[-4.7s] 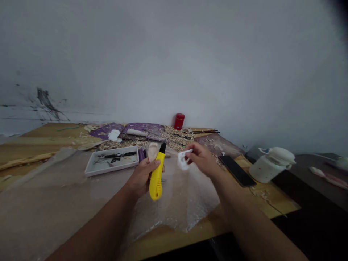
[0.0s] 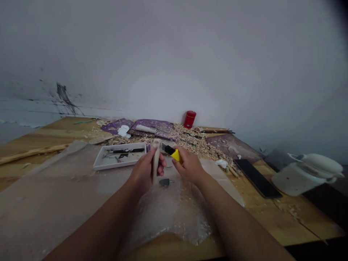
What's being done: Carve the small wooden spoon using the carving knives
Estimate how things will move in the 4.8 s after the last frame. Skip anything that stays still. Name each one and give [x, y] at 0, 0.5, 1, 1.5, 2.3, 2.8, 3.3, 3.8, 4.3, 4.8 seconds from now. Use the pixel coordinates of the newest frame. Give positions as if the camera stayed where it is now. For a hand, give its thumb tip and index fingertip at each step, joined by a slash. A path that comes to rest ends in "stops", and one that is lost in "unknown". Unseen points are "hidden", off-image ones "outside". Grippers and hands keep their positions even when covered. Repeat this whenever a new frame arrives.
small wooden spoon: [156, 162] [154, 163] [155, 167] [154, 168] [154, 170] [156, 170] [153, 171] stops
yellow utility knife: [175, 154] [172, 162] [174, 156] [170, 159] [170, 160] [191, 143] [171, 163] [171, 162] [185, 147] [170, 163]
left hand: [155, 148]/[163, 159] [157, 150]/[162, 164] [160, 156]/[162, 169] [159, 159]/[162, 164] [160, 160]/[162, 166] [163, 162]/[163, 166] [158, 155]/[161, 166] [159, 162]/[160, 168] stops
right hand: [173, 161]/[173, 148] [167, 167]/[167, 155] [174, 158]/[175, 149] [168, 164]/[167, 156] [166, 166]/[169, 159] [191, 143]/[190, 143] [166, 167]/[170, 164] [164, 167]/[170, 163] [183, 148]/[184, 151] [163, 168]/[169, 166]

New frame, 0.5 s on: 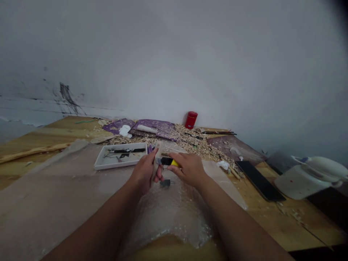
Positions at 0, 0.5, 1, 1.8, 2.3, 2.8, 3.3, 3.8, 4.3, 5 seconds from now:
small wooden spoon: [156, 164] [156, 167] [155, 169] [155, 170] [157, 171] [154, 171] [154, 171] [157, 172] [154, 172] [155, 170]
yellow utility knife: [173, 162] [176, 157] [172, 160] [171, 161] [193, 144] [173, 164] [173, 162] [186, 148] [172, 163] [177, 158]
left hand: [159, 151]/[164, 164] [161, 156]/[163, 170] [160, 159]/[163, 165] [161, 161]/[164, 167] [164, 162]/[164, 167] [160, 156]/[162, 167] [161, 162]/[161, 169] [162, 161]/[161, 168] [160, 160]/[162, 167] [161, 155]/[160, 167]
right hand: [169, 168]/[169, 156] [176, 158]/[177, 149] [170, 165]/[168, 157] [167, 167]/[170, 159] [192, 144]/[191, 144] [167, 167]/[172, 165] [165, 167]/[171, 164] [184, 149]/[185, 151] [164, 168]/[171, 166] [170, 161]/[173, 163]

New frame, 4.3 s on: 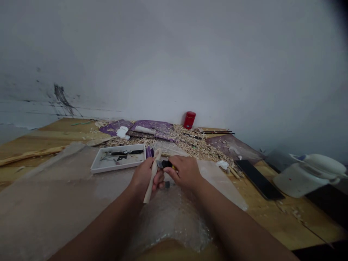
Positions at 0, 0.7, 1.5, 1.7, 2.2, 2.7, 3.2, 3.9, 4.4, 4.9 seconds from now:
small wooden spoon: [153, 174] [153, 172] [154, 175] [161, 185] [154, 176] [155, 177] [156, 178] [159, 181] [157, 175] [157, 180]
yellow utility knife: [171, 165] [176, 159] [172, 164] [205, 138] [173, 165] [172, 166] [186, 148] [179, 149] [178, 158] [176, 161]
left hand: [159, 162]/[161, 168] [159, 156]/[158, 169] [165, 164]/[165, 173] [170, 165]/[168, 178] [162, 159]/[162, 169] [163, 160]/[163, 171] [163, 156]/[162, 174] [168, 163]/[165, 177] [165, 158]/[164, 172] [166, 162]/[164, 174]
right hand: [163, 170]/[170, 168] [169, 163]/[172, 164] [168, 163]/[173, 162] [195, 139]/[194, 146] [166, 168]/[171, 167] [163, 171]/[169, 167] [183, 150]/[184, 154] [177, 152]/[179, 156] [171, 162]/[175, 165] [170, 163]/[173, 163]

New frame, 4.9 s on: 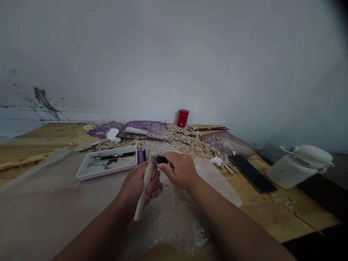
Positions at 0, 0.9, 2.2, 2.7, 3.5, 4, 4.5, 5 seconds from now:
yellow utility knife: [166, 162] [186, 140] [161, 167] [169, 149] [161, 169] [162, 167] [164, 162] [162, 166]
right hand: [159, 165]/[164, 164] [179, 144]/[180, 149] [153, 173]/[162, 168] [168, 154]/[173, 155] [152, 174]/[160, 169] [162, 161]/[168, 161] [156, 168]/[163, 168] [161, 162]/[167, 163]

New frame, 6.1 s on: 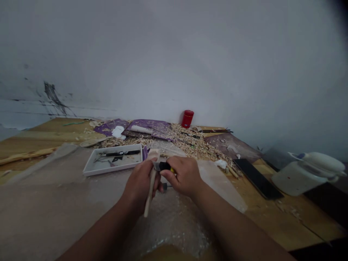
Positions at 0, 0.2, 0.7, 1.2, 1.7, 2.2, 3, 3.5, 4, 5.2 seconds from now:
small wooden spoon: [152, 181] [153, 182] [157, 188] [153, 182] [154, 183] [151, 181] [155, 171] [156, 163] [156, 163] [158, 167]
yellow utility knife: [170, 167] [170, 167] [195, 141] [173, 164] [173, 162] [171, 159] [176, 157] [174, 162] stops
left hand: [156, 164]/[160, 177] [159, 168]/[159, 182] [161, 165]/[162, 188] [157, 161]/[159, 182] [159, 161]/[159, 182] [159, 164]/[158, 177] [160, 156]/[163, 164] [161, 157]/[158, 167] [160, 158]/[158, 167] [160, 159]/[160, 170]
right hand: [162, 172]/[169, 171] [162, 171]/[169, 170] [187, 144]/[186, 151] [168, 167]/[171, 168] [167, 167]/[171, 168] [166, 161]/[170, 162] [171, 160]/[175, 163] [166, 166]/[173, 166] stops

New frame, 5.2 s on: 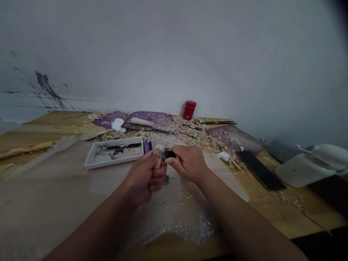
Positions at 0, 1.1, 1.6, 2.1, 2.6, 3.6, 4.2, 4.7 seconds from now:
small wooden spoon: [158, 161] [158, 162] [158, 155] [157, 152] [160, 154] [156, 165] [154, 159] [156, 158]
yellow utility knife: [175, 155] [176, 157] [191, 141] [178, 155] [178, 149] [190, 140] [175, 154] [172, 165]
left hand: [161, 153]/[161, 163] [161, 150]/[158, 163] [164, 153]/[158, 162] [162, 151]/[157, 159] [165, 155]/[161, 163] [159, 155]/[163, 164] [167, 166]/[160, 164] [165, 169]/[159, 166]
right hand: [167, 160]/[174, 158] [166, 162]/[174, 160] [187, 141]/[190, 144] [169, 160]/[177, 157] [175, 152]/[181, 151] [184, 142]/[185, 149] [170, 159]/[174, 161] [164, 171]/[169, 169]

